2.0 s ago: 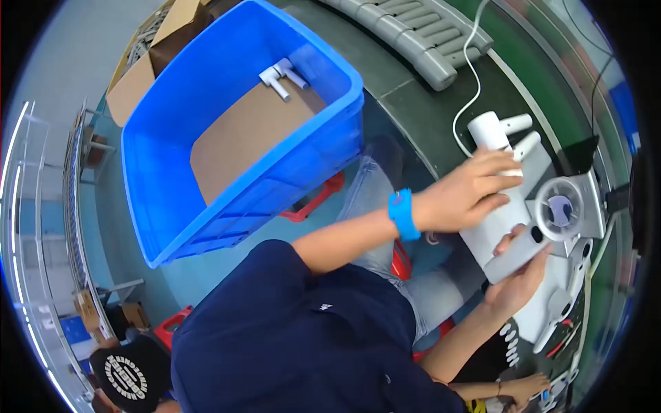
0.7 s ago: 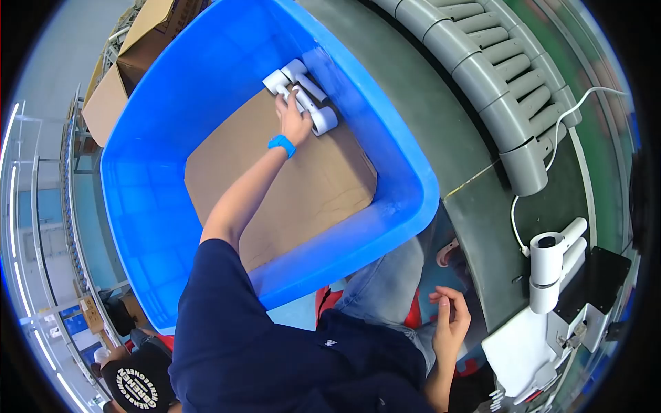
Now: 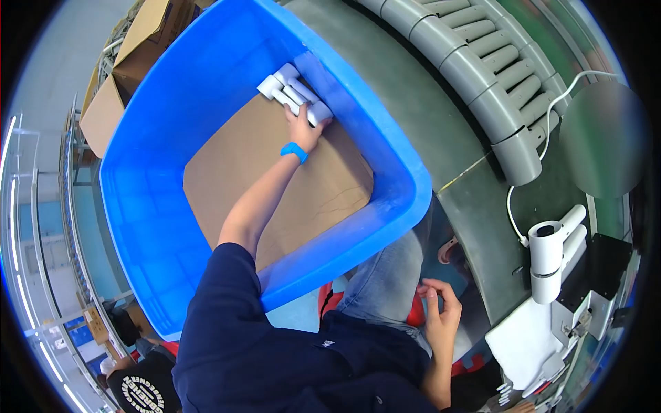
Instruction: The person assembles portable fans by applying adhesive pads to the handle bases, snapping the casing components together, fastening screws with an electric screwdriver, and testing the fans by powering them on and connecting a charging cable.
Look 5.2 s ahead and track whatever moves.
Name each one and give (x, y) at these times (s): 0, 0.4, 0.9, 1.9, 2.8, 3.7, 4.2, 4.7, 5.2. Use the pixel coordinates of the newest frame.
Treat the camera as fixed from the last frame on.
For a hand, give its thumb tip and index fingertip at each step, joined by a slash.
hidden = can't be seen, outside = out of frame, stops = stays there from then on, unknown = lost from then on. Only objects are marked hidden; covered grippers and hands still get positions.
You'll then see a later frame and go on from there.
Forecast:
white handheld fan: (313, 108) hidden hidden (355, 193) (355, 193) (355, 193) hidden hidden hidden
white handheld fan: (552, 239) (552, 239) (552, 239) (569, 320) (527, 378) (540, 359) (542, 357) (522, 372) (518, 375)
small oval adhesive pad: hidden hidden (507, 396) (514, 388) hidden (584, 371) (582, 363) (535, 412) (531, 411)
left hand: (330, 121)/(305, 101) (304, 87)/(292, 61) (586, 230)/(575, 206) (596, 335)/(599, 313) outside/(543, 379) (541, 385)/(554, 365) (539, 385)/(550, 371) (521, 389)/(537, 384) (518, 390)/(534, 386)
right hand: (431, 288)/(427, 284) (451, 329)/(457, 317) (493, 395)/(493, 393) (511, 393)/(512, 388) outside/(565, 387) (550, 392)/(578, 368) (556, 388)/(578, 363) (537, 411)/(534, 412) (534, 411)/(530, 411)

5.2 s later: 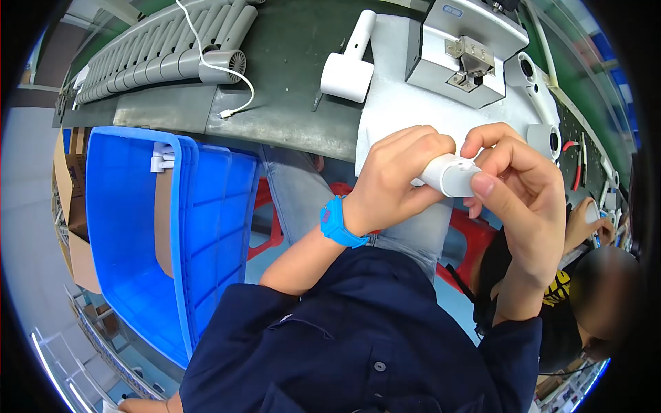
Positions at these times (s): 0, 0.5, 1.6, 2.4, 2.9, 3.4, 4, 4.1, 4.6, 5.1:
white handheld fan: (442, 173) (441, 178) hidden (430, 176) (456, 189) (450, 194) (434, 160) (424, 164) (238, 236) (134, 254)
small oval adhesive pad: (461, 182) (459, 187) (454, 191) (444, 184) (476, 202) hidden hidden hidden hidden hidden
right hand: (477, 179)/(481, 187) (474, 182)/(478, 189) (470, 184)/(478, 192) (459, 169)/(464, 178) (490, 226)/(492, 193) (484, 222)/(501, 183) (480, 208)/(473, 180) (480, 208)/(463, 180) (275, 282)/(267, 236) (182, 269)/(165, 229)

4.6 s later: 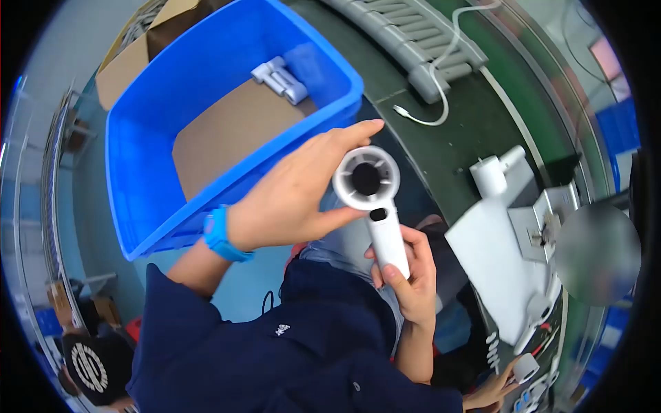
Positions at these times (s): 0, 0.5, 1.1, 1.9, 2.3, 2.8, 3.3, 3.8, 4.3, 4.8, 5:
white handheld fan: (376, 206) (235, 116) (249, 114) (266, 115) (280, 101) hidden hidden hidden hidden hidden hidden
white handheld fan: (495, 171) (495, 171) (495, 171) (495, 171) (495, 171) (495, 171) (495, 171) (535, 190) (523, 267) (519, 272) (518, 270)
small oval adhesive pad: hidden hidden hidden hidden hidden hidden (493, 338) (493, 338) (495, 339) (534, 332) (520, 300)
left hand: (360, 206)/(380, 139) (217, 115)/(237, 86) (255, 112)/(245, 125) (264, 107)/(265, 119) (279, 97)/(270, 105) (297, 49)/(280, 33) (516, 152)/(497, 132) (540, 188)/(543, 168) (521, 289)/(541, 278) (526, 289)/(532, 278) (525, 290)/(531, 276)
right hand: (384, 266)/(391, 227) (286, 180)/(303, 134) (381, 197)/(371, 197) (378, 197)/(369, 199) (374, 197)/(368, 198) (393, 226)/(392, 217) (481, 350)/(480, 344) (497, 346)/(495, 348) (488, 345)/(501, 341) (531, 338)/(533, 340) (518, 304)/(524, 306)

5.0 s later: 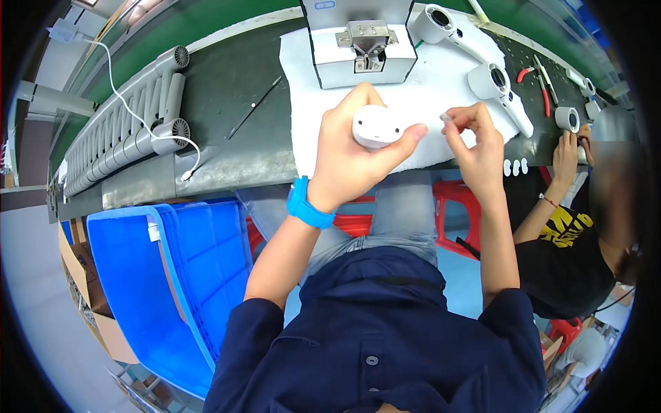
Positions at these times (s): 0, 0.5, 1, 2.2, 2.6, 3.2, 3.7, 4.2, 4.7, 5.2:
white handheld fan: (376, 128) (350, 118) (388, 143) (406, 160) (410, 165) (412, 168) stops
small oval adhesive pad: (446, 119) (431, 121) (443, 102) (396, 159) (399, 163) (400, 165) stops
left hand: (407, 133)/(386, 120) (398, 128)/(355, 102) (417, 164)/(398, 133) (427, 169)/(411, 152) (432, 171)/(412, 157) (430, 172)/(411, 158) (425, 177)/(416, 151) (426, 179)/(419, 148) unknown
right hand: (448, 126)/(457, 119) (428, 125)/(441, 119) (454, 101)/(450, 89) (393, 147)/(403, 136) (395, 153)/(409, 141) (404, 146)/(404, 139) (402, 149)/(411, 122) (404, 144)/(412, 121) (402, 148)/(414, 127) (403, 148)/(412, 128)

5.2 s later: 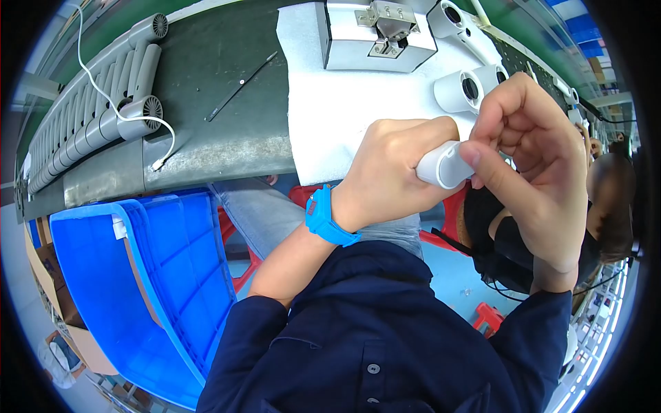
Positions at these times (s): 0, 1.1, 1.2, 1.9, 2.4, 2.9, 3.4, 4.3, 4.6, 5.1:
white handheld fan: (438, 166) (419, 180) (421, 180) (421, 160) (355, 179) (176, 264) (176, 264) (134, 273) (134, 248) (132, 241)
small oval adhesive pad: (452, 169) (433, 184) (435, 184) (432, 162) hidden hidden hidden hidden hidden hidden
left hand: (465, 169)/(451, 156) (445, 181)/(438, 170) (447, 181)/(440, 171) (448, 174)/(441, 155) (355, 238)/(351, 195) (198, 281)/(201, 255) (194, 271)/(197, 254) (137, 269)/(139, 267) (140, 245)/(142, 246) (139, 234)/(142, 239)
right hand: (467, 148)/(480, 129) (439, 174)/(455, 149) (430, 191)/(456, 156) (469, 150)/(449, 129) (379, 248)/(393, 229) (255, 318)/(220, 285) (250, 319)/(216, 270) (265, 236)/(257, 220) (262, 219)/(258, 205) (268, 220)/(261, 206)

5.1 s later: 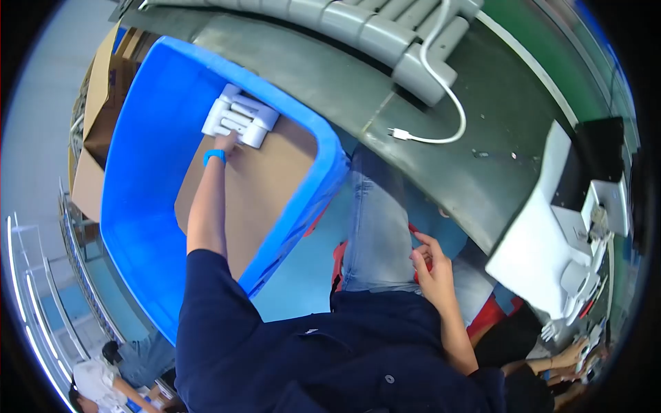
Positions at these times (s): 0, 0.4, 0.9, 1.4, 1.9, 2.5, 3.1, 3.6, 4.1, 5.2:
white handheld fan: (573, 287) (573, 287) (571, 294) (562, 299) (549, 286) stops
left hand: (234, 128)/(230, 133) (305, 122)/(274, 126) (540, 317)/(551, 314) (559, 313)/(581, 276) (539, 299)/(561, 268) (539, 298)/(561, 267) (537, 295)/(559, 264) stops
right hand: (415, 254)/(417, 238) (507, 335)/(519, 319) (564, 308)/(580, 300) (553, 316)/(568, 305) (545, 313)/(564, 292) (544, 312)/(562, 290) (540, 305)/(560, 285) stops

